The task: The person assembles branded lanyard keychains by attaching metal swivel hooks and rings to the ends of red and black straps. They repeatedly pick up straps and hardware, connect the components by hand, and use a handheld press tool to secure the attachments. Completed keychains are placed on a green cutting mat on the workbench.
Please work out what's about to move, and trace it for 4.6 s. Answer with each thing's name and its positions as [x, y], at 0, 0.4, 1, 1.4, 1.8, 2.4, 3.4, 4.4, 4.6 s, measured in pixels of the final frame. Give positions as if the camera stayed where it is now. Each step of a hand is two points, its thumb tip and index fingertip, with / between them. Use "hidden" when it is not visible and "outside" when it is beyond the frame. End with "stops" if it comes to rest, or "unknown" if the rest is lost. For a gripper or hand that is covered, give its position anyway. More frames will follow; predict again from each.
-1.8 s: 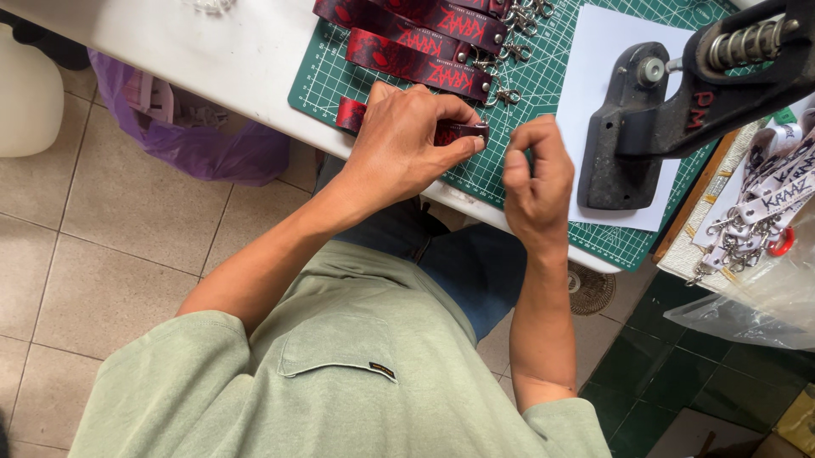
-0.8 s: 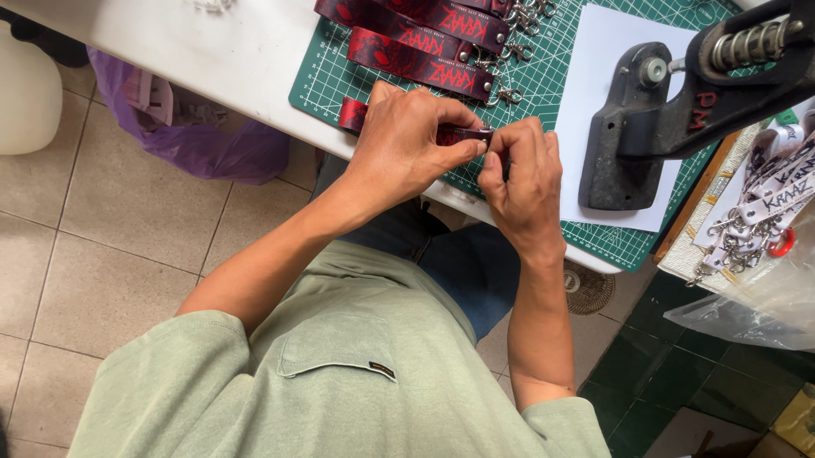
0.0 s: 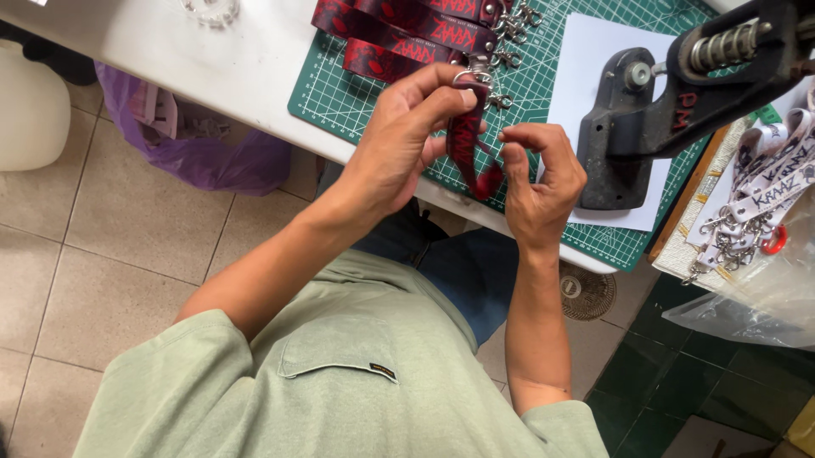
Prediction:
red and black strap keychain with swivel hook: [466, 140] [494, 166] [492, 177] [491, 159] [491, 162] [493, 167] [495, 177] [486, 198] [489, 189]
left hand: [470, 97]/[475, 88] [499, 145]/[504, 131] [483, 145]/[492, 141] [471, 124]/[479, 129] [476, 128]/[484, 133] [481, 131]/[485, 135] [488, 154]/[496, 145] [485, 171]/[494, 167] [484, 169]/[493, 168]
right hand: [509, 138]/[510, 132] [499, 157]/[536, 126] [493, 150]/[511, 143] [578, 160]/[570, 154] [491, 173]/[521, 134] [541, 148]/[547, 149] [517, 133]/[504, 129] [506, 152]/[503, 154] [562, 128]/[551, 140]

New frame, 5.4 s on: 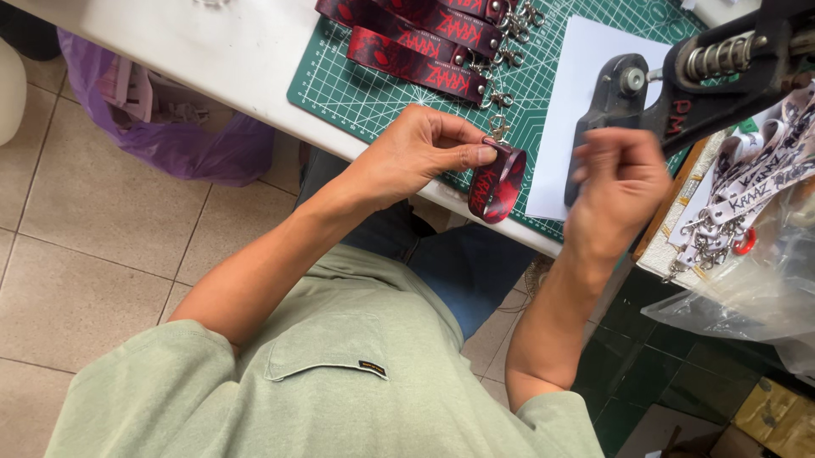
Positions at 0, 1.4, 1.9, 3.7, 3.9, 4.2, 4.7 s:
red and black strap keychain with swivel hook: [498, 181] [478, 185] [476, 200] [416, 69] stops
red and black strap keychain with swivel hook: hidden hidden hidden hidden outside [454, 178] [459, 173]
left hand: [489, 157]/[495, 156] [475, 194]/[487, 169] [477, 215]/[478, 194] unknown
right hand: [595, 130]/[588, 140] [490, 202]/[501, 178] [487, 202]/[495, 176] [504, 121]/[516, 106] [518, 113]/[528, 98] [539, 170]/[538, 120] [488, 171]/[491, 150]

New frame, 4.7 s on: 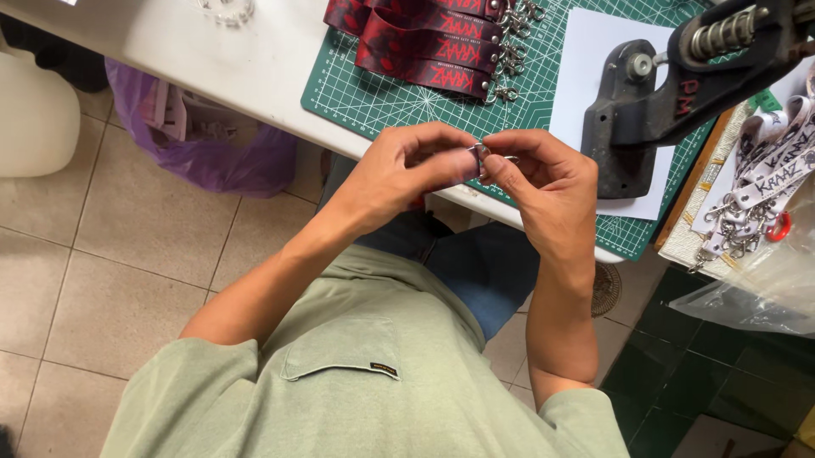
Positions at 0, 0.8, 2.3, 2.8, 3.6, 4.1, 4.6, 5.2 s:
red and black strap keychain with swivel hook: [461, 163] [431, 161] [250, 111] [248, 108] [254, 112] [257, 112] [268, 110] [383, 131]
left hand: [459, 159]/[475, 155] [446, 167]/[447, 154] [259, 106]/[275, 100] [259, 102]/[273, 97] [271, 103]/[278, 93] [276, 101]/[284, 89] [290, 100]/[297, 94] [404, 125]/[407, 112]
right hand: [490, 159]/[492, 139] [472, 149]/[470, 132] outside outside outside outside outside/[316, 3] [436, 135]/[438, 125]

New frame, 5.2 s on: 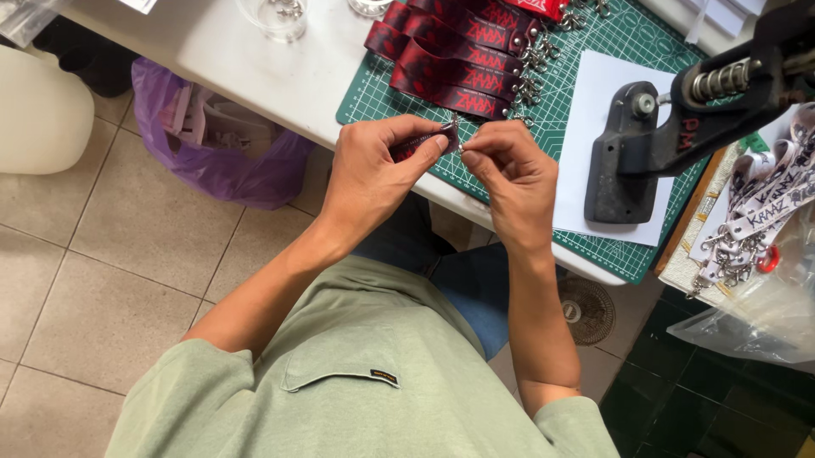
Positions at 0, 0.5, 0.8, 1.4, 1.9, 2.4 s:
red and black strap keychain with swivel hook: [420, 145] [442, 158] [443, 157] [440, 160] [451, 158] [453, 159]
left hand: [441, 141]/[442, 130] [470, 159]/[462, 137] [465, 167]/[460, 151] [459, 167]/[456, 154] [466, 162]/[468, 149] [472, 161]/[472, 149]
right hand: [466, 152]/[468, 143] [472, 155]/[474, 147] [463, 161]/[468, 127] [454, 162]/[461, 139] [472, 154]/[481, 138] [477, 161]/[483, 153]

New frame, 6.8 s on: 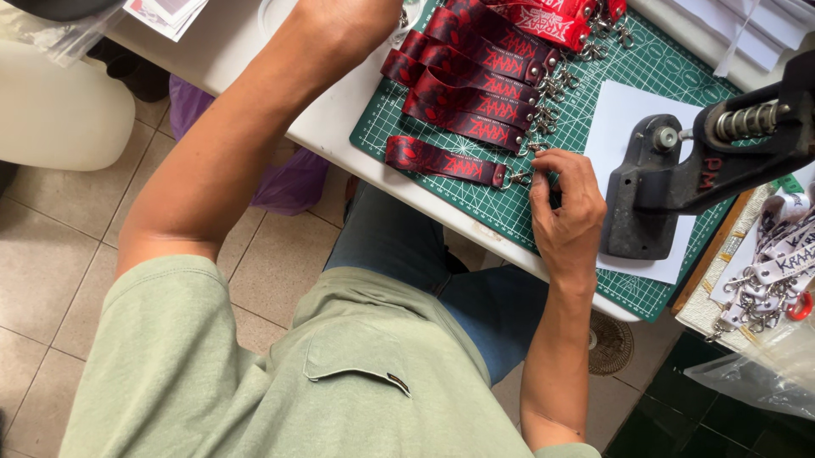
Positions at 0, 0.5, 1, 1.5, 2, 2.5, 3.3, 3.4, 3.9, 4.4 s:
left hand: [377, 3]/[379, 5] [374, 13]/[371, 19] [452, 59]/[450, 60] [504, 233]/[503, 237] [496, 202]/[499, 198] [493, 183]/[493, 158] stops
right hand: [537, 172]/[539, 162] [541, 172]/[542, 162] [553, 166]/[555, 160] [508, 231]/[519, 221] [515, 211]/[523, 208] [504, 178]/[509, 168] [500, 181]/[507, 174] [500, 182]/[508, 175] [498, 182]/[515, 155] [496, 184]/[507, 172]

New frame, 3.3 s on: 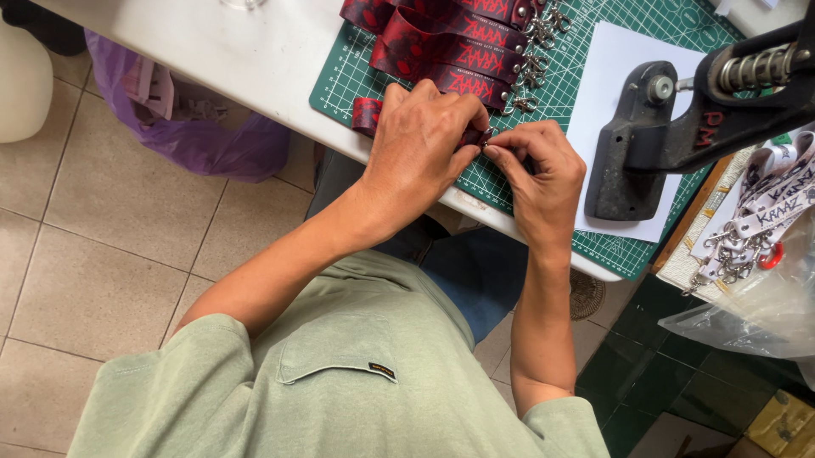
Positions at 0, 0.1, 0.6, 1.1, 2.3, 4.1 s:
left hand: [479, 147]/[476, 128] [480, 146]/[476, 128] [482, 141]/[481, 130] [479, 147]/[482, 126] [473, 127]/[476, 106] outside
right hand: [486, 146]/[493, 138] [486, 147]/[495, 139] [483, 147]/[502, 117] [482, 149]/[494, 136] [504, 135]/[506, 118] [523, 131]/[524, 118]

